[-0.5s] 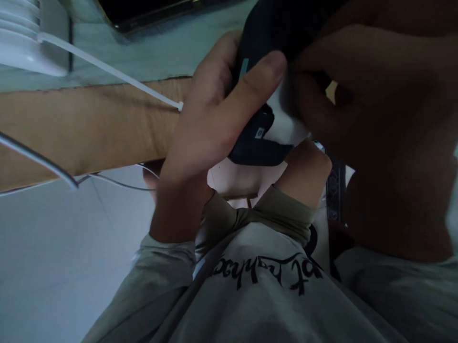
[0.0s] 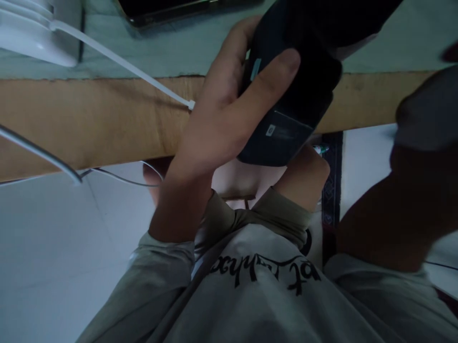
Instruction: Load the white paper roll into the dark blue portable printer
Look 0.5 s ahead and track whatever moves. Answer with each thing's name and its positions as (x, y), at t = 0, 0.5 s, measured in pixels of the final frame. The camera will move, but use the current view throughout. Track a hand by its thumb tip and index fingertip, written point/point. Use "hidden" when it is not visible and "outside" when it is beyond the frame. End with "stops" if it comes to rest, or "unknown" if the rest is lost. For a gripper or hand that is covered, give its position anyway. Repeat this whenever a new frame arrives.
white paper roll: (359, 72) (426, 31)
left hand: (282, 61)/(305, 36) (292, 52)/(302, 25)

